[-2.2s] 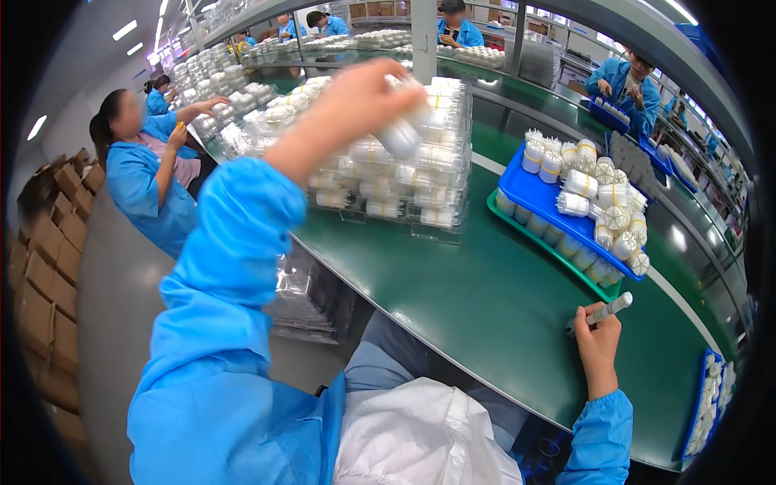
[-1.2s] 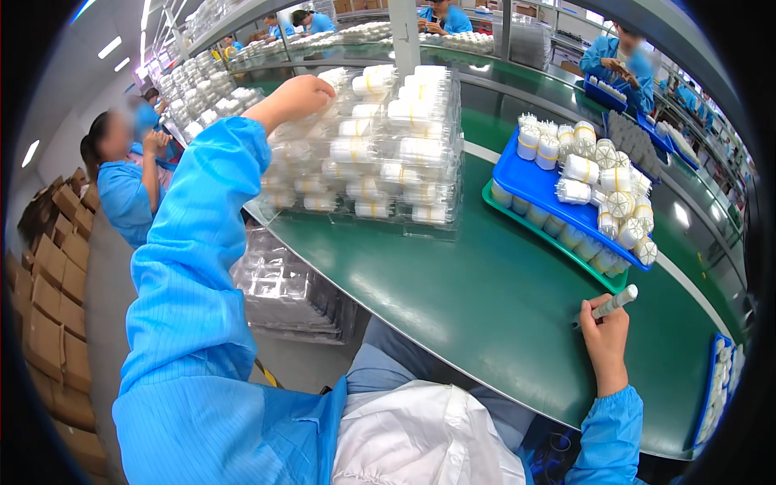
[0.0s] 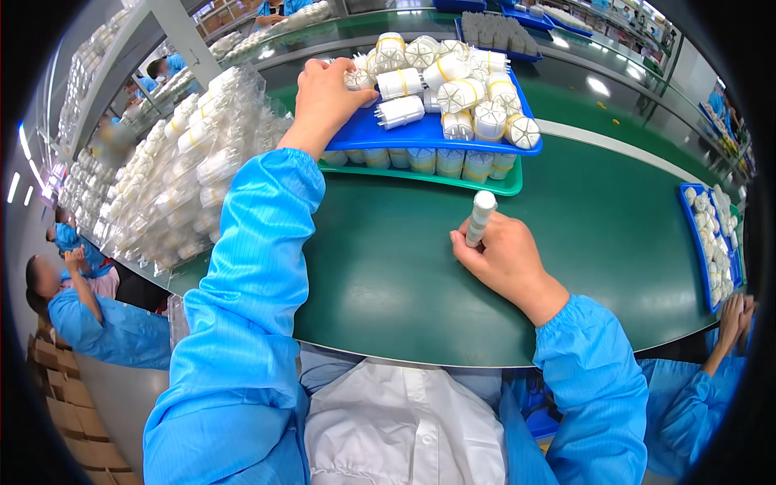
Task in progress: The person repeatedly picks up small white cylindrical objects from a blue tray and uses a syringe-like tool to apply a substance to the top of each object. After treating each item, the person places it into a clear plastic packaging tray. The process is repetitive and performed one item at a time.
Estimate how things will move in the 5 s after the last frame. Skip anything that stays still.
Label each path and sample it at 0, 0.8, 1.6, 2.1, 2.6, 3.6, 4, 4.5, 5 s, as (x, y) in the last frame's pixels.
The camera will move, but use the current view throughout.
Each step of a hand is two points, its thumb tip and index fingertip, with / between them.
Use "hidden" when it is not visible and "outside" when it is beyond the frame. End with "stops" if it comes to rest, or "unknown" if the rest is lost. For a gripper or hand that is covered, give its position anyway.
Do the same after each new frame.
syringe-like tool with taped handle: hidden (493, 205) (527, 236) (516, 247) (513, 241) (521, 252) (521, 244) (532, 214) (545, 196)
white banded cylindrical bundle: (327, 68) (395, 212) (431, 275) (431, 276) (432, 275) (434, 281) (435, 278) (354, 215) (340, 214)
white banded cylindrical bundle: (359, 82) (414, 205) (418, 210) (418, 210) (418, 210) (418, 210) (418, 210) (418, 210) (438, 214)
left hand: (369, 93)/(351, 65) (421, 220)/(402, 175) (440, 304)/(442, 250) (438, 293)/(440, 248) (436, 293)/(439, 249) (435, 297)/(442, 247) (436, 303)/(444, 252) (370, 232)/(357, 197) (448, 240)/(447, 196)

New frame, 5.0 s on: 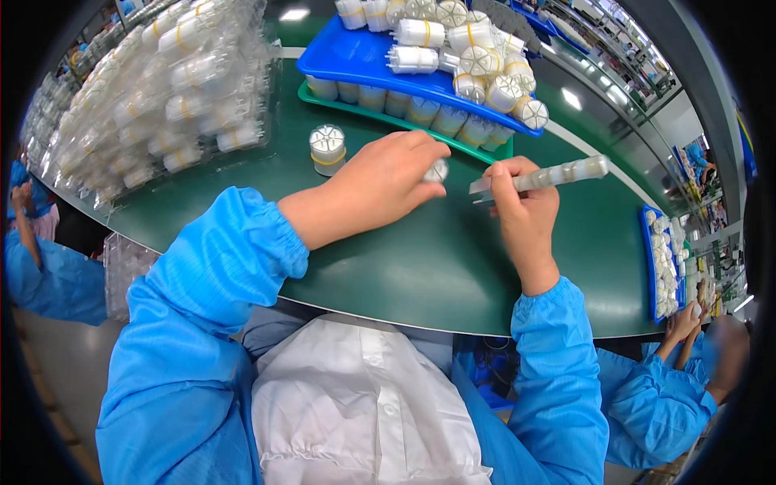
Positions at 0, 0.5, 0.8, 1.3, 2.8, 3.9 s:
syringe-like tool with taped handle: (542, 178) (530, 192) (536, 190) (529, 198) (525, 197) (511, 186)
white banded cylindrical bundle: (327, 149) (327, 149) (327, 149) (327, 149) (327, 149) (317, 181)
white banded cylindrical bundle: (433, 171) (440, 215) (438, 212) (441, 217) (438, 221) (339, 141)
left hand: (437, 199)/(446, 155) (449, 241)/(456, 191) (441, 234)/(453, 188) (436, 234)/(451, 187) (435, 242)/(453, 192) (341, 149)/(332, 112)
right hand: (492, 168)/(491, 180) (468, 191)/(475, 198) (474, 187)/(479, 198) (470, 189)/(475, 201) (469, 191)/(472, 201) (473, 189)/(481, 199)

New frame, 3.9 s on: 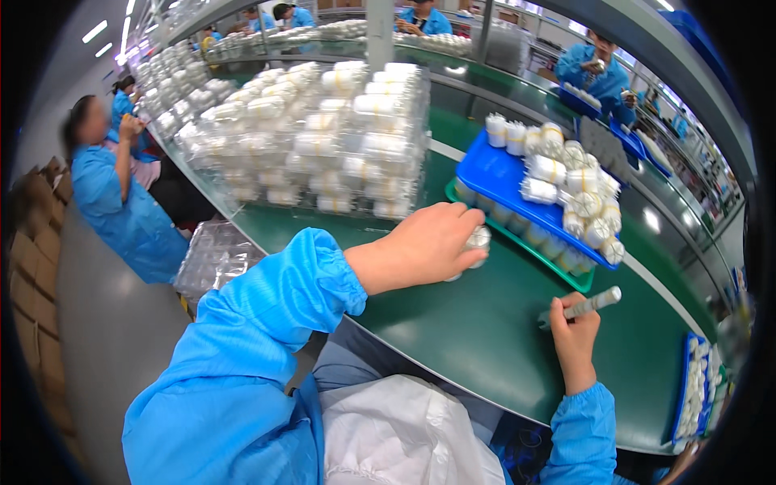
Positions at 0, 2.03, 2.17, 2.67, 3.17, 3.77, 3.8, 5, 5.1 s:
syringe-like tool with taped handle: (584, 307) (584, 317) (604, 311) (593, 314) (596, 314) (592, 319) (591, 321) (592, 317) (595, 311)
white banded cylindrical bundle: hidden (545, 224) (533, 295) (526, 320) stops
left hand: (476, 251)/(476, 219) (535, 229)/(545, 199) (525, 307)/(540, 277) (519, 341)/(535, 307) (518, 336)/(545, 299) (521, 338)/(544, 303) stops

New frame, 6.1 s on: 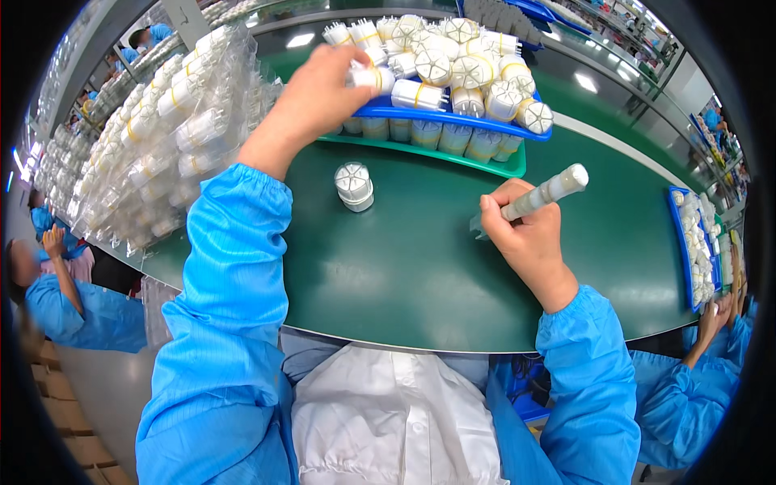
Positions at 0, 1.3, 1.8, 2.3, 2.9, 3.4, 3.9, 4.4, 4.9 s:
syringe-like tool with taped handle: (533, 199) (554, 193) (556, 185) (543, 191) (545, 189) (547, 186) (553, 185) (554, 171) (523, 190)
white banded cylindrical bundle: (371, 81) (457, 229) (458, 227) (460, 227) (460, 225) (463, 225) (464, 224) (464, 230) (317, 191)
left hand: (364, 84)/(360, 60) (460, 249)/(472, 189) (459, 249)/(472, 191) (458, 245)/(469, 187) (463, 248)/(476, 184) (461, 251)/(485, 188) (458, 242)/(486, 180) (463, 224)/(471, 179) (336, 201)/(327, 164)
right hand: (482, 200)/(492, 210) (492, 195)/(497, 205) (496, 190)/(499, 203) (486, 199)/(492, 209) (485, 196)/(492, 205) (490, 192)/(495, 203) (494, 187)/(498, 199) (501, 171)/(502, 186) (478, 197)/(486, 205)

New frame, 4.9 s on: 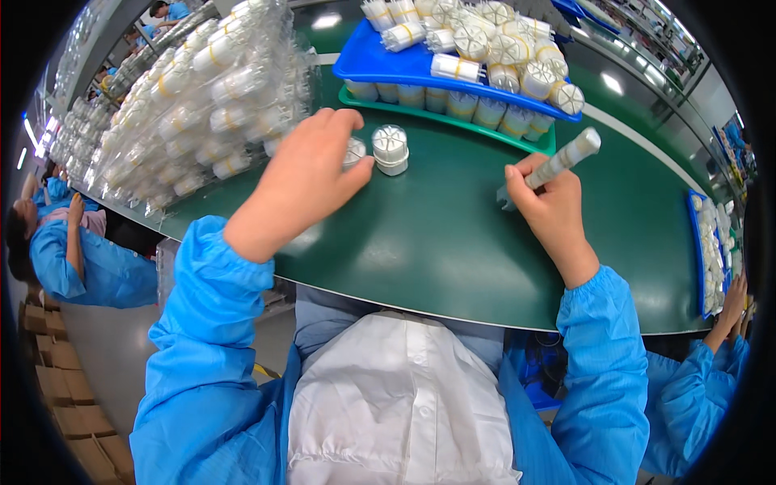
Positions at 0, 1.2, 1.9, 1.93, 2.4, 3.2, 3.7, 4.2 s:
syringe-like tool with taped handle: (552, 167) (556, 171) (552, 176) (552, 176) (551, 179) (534, 176) (546, 169) (578, 166)
white banded cylindrical bundle: (390, 149) (98, 165) (124, 130) (124, 133) hidden hidden hidden hidden
white banded cylindrical bundle: (352, 153) (96, 177) hidden hidden hidden hidden hidden hidden
white banded cylindrical bundle: (457, 69) (457, 69) (457, 69) (457, 69) (457, 69) (460, 72) (442, 107) (469, 202)
left hand: (370, 163)/(364, 126) (93, 174)/(103, 147) (130, 112)/(125, 98) (127, 109)/(123, 100) (116, 128)/(117, 119) (452, 69)/(434, 52) (436, 133)/(420, 92) (467, 225)/(471, 175)
right hand: (508, 170)/(516, 180) (523, 172)/(530, 184) (519, 177)/(527, 187) (519, 177)/(526, 187) (517, 179)/(524, 189) (501, 182)/(509, 187) (504, 174)/(511, 182) (522, 162)/(523, 172)

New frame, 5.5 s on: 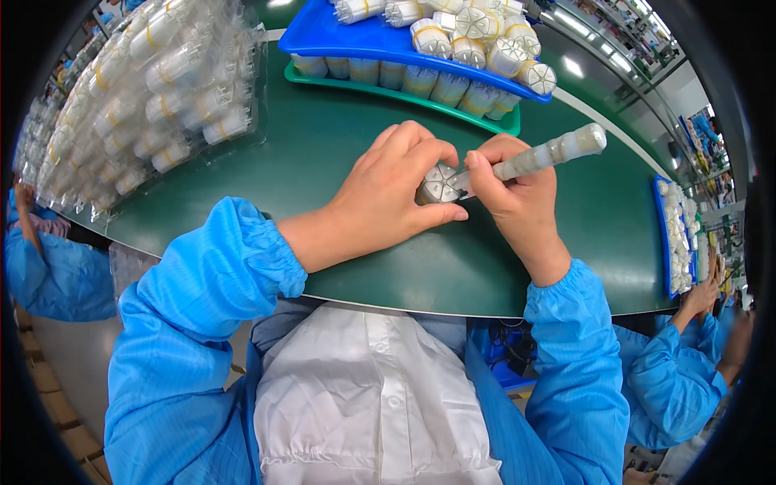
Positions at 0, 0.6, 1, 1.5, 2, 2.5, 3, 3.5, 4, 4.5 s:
syringe-like tool with taped handle: (533, 159) (534, 163) (535, 161) (537, 159) (531, 142) (507, 156) (499, 162) (489, 159) (508, 164) (544, 156)
white banded cylindrical bundle: (440, 184) (440, 188) (438, 190) (440, 190) (434, 186) (415, 162) hidden hidden hidden hidden
white banded cylindrical bundle: (358, 8) (358, 8) (358, 8) (358, 8) (358, 8) (358, 8) (358, 8) (379, 6) (412, 5) (435, 183)
left hand: (437, 200)/(450, 154) (438, 205)/(455, 151) (442, 212)/(455, 151) (441, 214)/(452, 151) (431, 180)/(451, 148) (405, 190)/(412, 127) (85, 110)/(90, 77) (373, 20)/outside (424, 30)/outside (430, 201)/(452, 159)
right hand: (469, 157)/(473, 168) (470, 159)/(475, 170) (472, 159)/(477, 168) (477, 155)/(480, 165) (479, 141)/(483, 154) (470, 160)/(481, 168) (462, 166)/(474, 173) (455, 167)/(466, 172) (467, 169)/(478, 176) (484, 149)/(485, 159)

